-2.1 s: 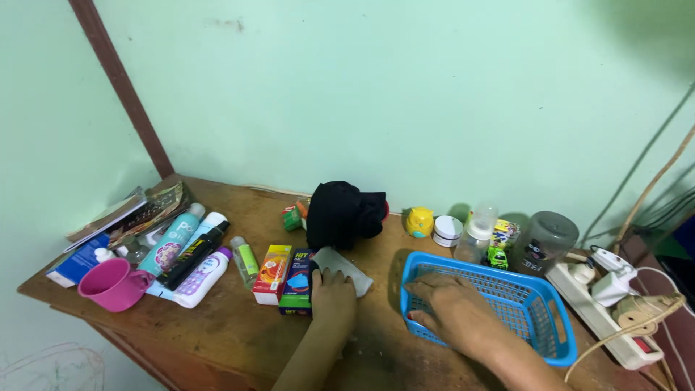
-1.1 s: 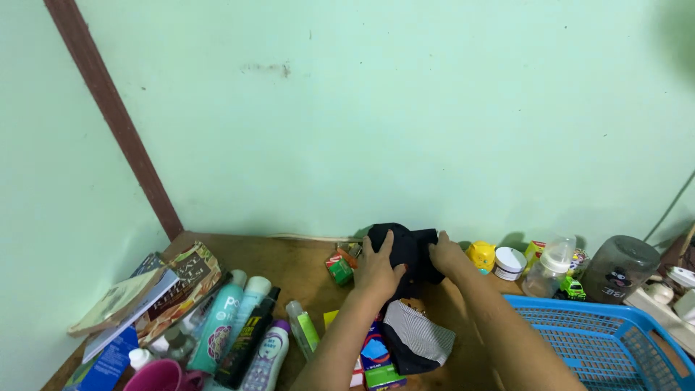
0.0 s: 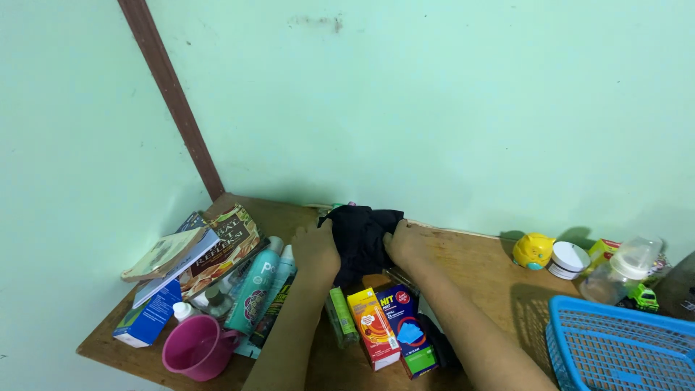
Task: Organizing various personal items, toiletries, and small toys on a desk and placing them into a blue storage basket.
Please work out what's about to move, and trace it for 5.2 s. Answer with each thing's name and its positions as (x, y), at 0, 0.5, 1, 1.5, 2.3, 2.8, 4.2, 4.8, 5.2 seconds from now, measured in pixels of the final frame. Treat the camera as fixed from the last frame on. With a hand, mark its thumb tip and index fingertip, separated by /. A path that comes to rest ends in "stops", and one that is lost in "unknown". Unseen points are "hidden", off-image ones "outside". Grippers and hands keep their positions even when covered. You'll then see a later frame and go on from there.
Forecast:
blue plastic basket: (630, 353) (630, 353) (630, 353) (630, 353) (630, 353) (627, 366) (465, 250) (450, 255) (475, 256)
teal spray can: (255, 287) (255, 287) (278, 247) (287, 228) (574, 268) outside (551, 238) (544, 233) (544, 233)
left hand: (327, 242)/(328, 221) (310, 240)/(306, 218) (280, 260)/(264, 243) (295, 253)/(267, 225) (532, 312)/(512, 284) (541, 311)/(536, 302) (404, 229)/(402, 227) (399, 232)/(392, 223) (480, 244)/(468, 222)
right hand: (385, 236)/(403, 231) (386, 230)/(401, 204) (350, 258)/(349, 233) (362, 262)/(355, 248) (578, 265)/(600, 210) outside (533, 238)/(543, 197) (518, 231)/(532, 196) (514, 237)/(534, 194)

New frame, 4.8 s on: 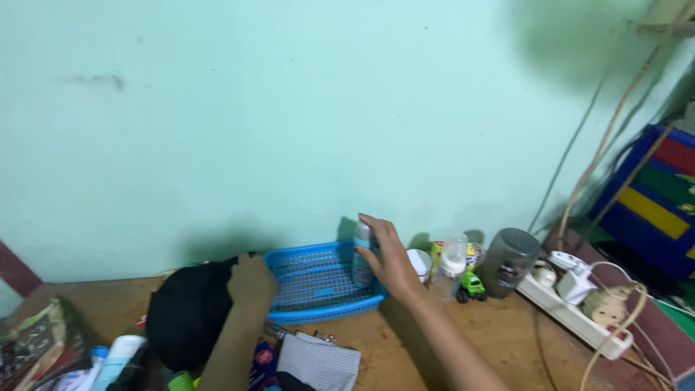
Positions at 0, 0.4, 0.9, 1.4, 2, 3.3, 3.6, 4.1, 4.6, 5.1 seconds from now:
blue plastic basket: (323, 282) (333, 282) (320, 273) (320, 276) (328, 280) (308, 290) stops
teal spray can: (363, 255) (365, 255) (367, 244) (357, 246) (353, 249) (331, 250) stops
light blue Herborist lotion tube: (115, 364) (115, 364) (115, 364) (115, 364) (115, 364) (115, 364) (115, 364) (134, 344) (133, 340) (94, 312)
left hand: (266, 272)/(259, 264) (335, 270)/(323, 250) (335, 307)/(346, 308) (339, 310)/(346, 317) (342, 320)/(349, 319) (263, 267)/(264, 257) (186, 296)/(183, 283) (142, 344)/(128, 340) (153, 350)/(122, 344) (114, 303)/(75, 300)
right hand: (359, 251)/(363, 216) (359, 257)/(367, 213) (361, 250)/(366, 212) (356, 256)/(368, 209) (356, 256)/(364, 224) (324, 277)/(315, 241) (308, 298)/(292, 267) (313, 302)/(292, 273) (313, 296)/(298, 271) (318, 287)/(307, 259)

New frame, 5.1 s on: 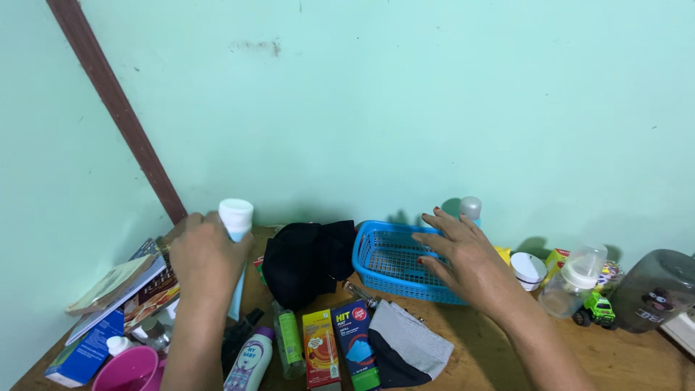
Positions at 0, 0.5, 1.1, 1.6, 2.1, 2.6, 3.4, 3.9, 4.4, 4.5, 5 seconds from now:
blue plastic basket: (413, 263) (413, 263) (413, 263) (413, 263) (413, 263) (413, 263) (429, 278) (442, 273) (419, 273) (418, 276) (425, 273)
light blue Herborist lotion tube: (236, 244) (345, 196) (439, 208) (417, 226) (409, 227) (409, 222) (402, 226) (395, 222) (388, 217) stops
left hand: (247, 241)/(221, 232) (340, 207)/(317, 189) (404, 257)/(392, 218) (402, 264)/(396, 239) (403, 262)/(394, 217) (401, 258)/(392, 224) (372, 247)/(376, 237) (382, 253)/(376, 229) (365, 241)/(366, 226) (357, 236)/(361, 224) (288, 235)/(291, 229)
right hand: (423, 265)/(414, 236) (425, 243)/(416, 227) (467, 223)/(498, 186) (434, 237)/(445, 195) (428, 240)/(449, 193) (421, 256)/(432, 222) (404, 253)/(418, 233) (393, 254)/(407, 233) (406, 252)/(418, 243) (407, 253)/(420, 255) (316, 272)/(324, 267)

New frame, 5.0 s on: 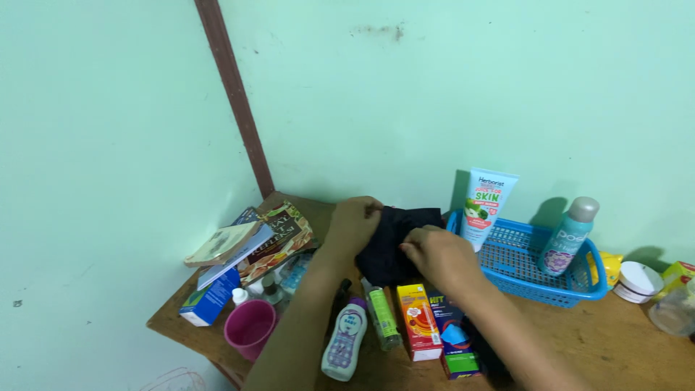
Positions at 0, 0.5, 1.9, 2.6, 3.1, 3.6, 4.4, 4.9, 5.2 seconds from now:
black spray bottle: (339, 298) (339, 298) (395, 237) (512, 227) (506, 225) (501, 222) (495, 215) stops
left hand: (377, 211)/(378, 206) (327, 258)/(324, 244) (397, 229)/(383, 204) (519, 227)/(501, 199) (491, 249)/(490, 237) (491, 257)/(486, 248) (409, 230)/(407, 220) (364, 235)/(363, 225) (346, 246)/(343, 238)
right hand: (407, 246)/(413, 243) (366, 321)/(345, 308) (415, 260)/(408, 236) (501, 246)/(506, 226) (496, 240)/(506, 220) (493, 235)/(504, 215) (469, 241)/(473, 236) (370, 314)/(351, 289) (358, 313)/(345, 291)

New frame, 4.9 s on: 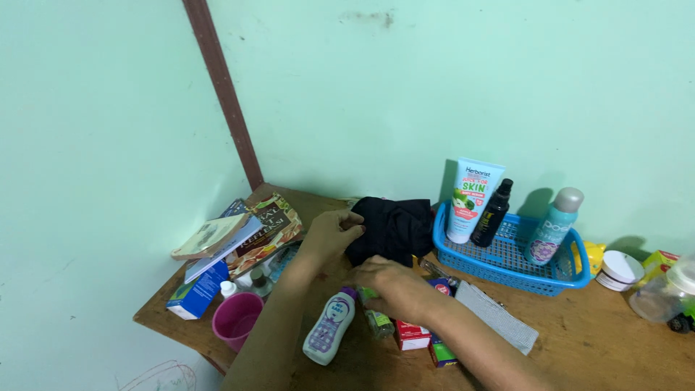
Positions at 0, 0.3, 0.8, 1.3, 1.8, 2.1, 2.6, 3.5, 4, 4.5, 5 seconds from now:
teal spray can: (553, 227) (553, 227) (553, 227) (553, 227) (553, 227) (553, 227) (553, 227) (539, 227) (510, 221) (522, 214) (522, 214)
small clear bottle with green label: (376, 313) (377, 319) (369, 303) (435, 241) (513, 230) (513, 225) (520, 222) (509, 237) (503, 245) (543, 244) (555, 237)
left hand: (361, 229)/(360, 219) (343, 240)/(339, 231) (354, 241)/(353, 246) (419, 244)/(434, 236) (492, 254)/(499, 234) (500, 252)/(498, 233) (499, 250)/(493, 228) (501, 223)/(513, 210) (487, 232)/(489, 223) (535, 236)/(531, 224) (531, 291)/(531, 273)
right hand: (368, 307)/(348, 283) (356, 306)/(342, 285) (359, 306)/(361, 261) (432, 248)/(439, 204) (508, 239)/(525, 205) (507, 236)/(521, 208) (526, 223)/(533, 197) (535, 233)/(557, 211) (507, 228)/(525, 205) (547, 259)/(537, 230) (543, 240)/(549, 224)

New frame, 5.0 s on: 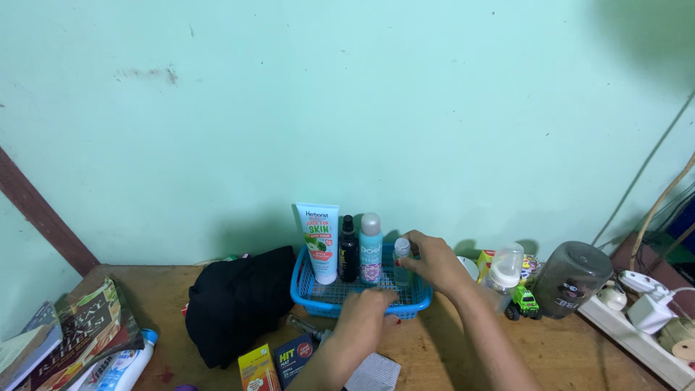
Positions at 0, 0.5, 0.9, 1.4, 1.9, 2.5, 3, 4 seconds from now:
blue plastic basket: (362, 285) (363, 285) (364, 286) (349, 298) stops
white baby powder bottle with purple cap: outside outside outside outside outside outside (268, 334) (347, 285)
left hand: (395, 321)/(393, 301) (394, 312)/(397, 312) (392, 313)/(393, 313) (368, 292)/(368, 281) (243, 303)/(244, 297) outside (299, 318)/(280, 289) (318, 273)/(311, 253)
right hand: (399, 265)/(403, 246) (389, 252)/(402, 238) (391, 264)/(398, 221) (385, 238)/(386, 218) (302, 316)/(298, 296) (244, 377)/(235, 356) (300, 322)/(293, 278) (357, 273)/(363, 253)

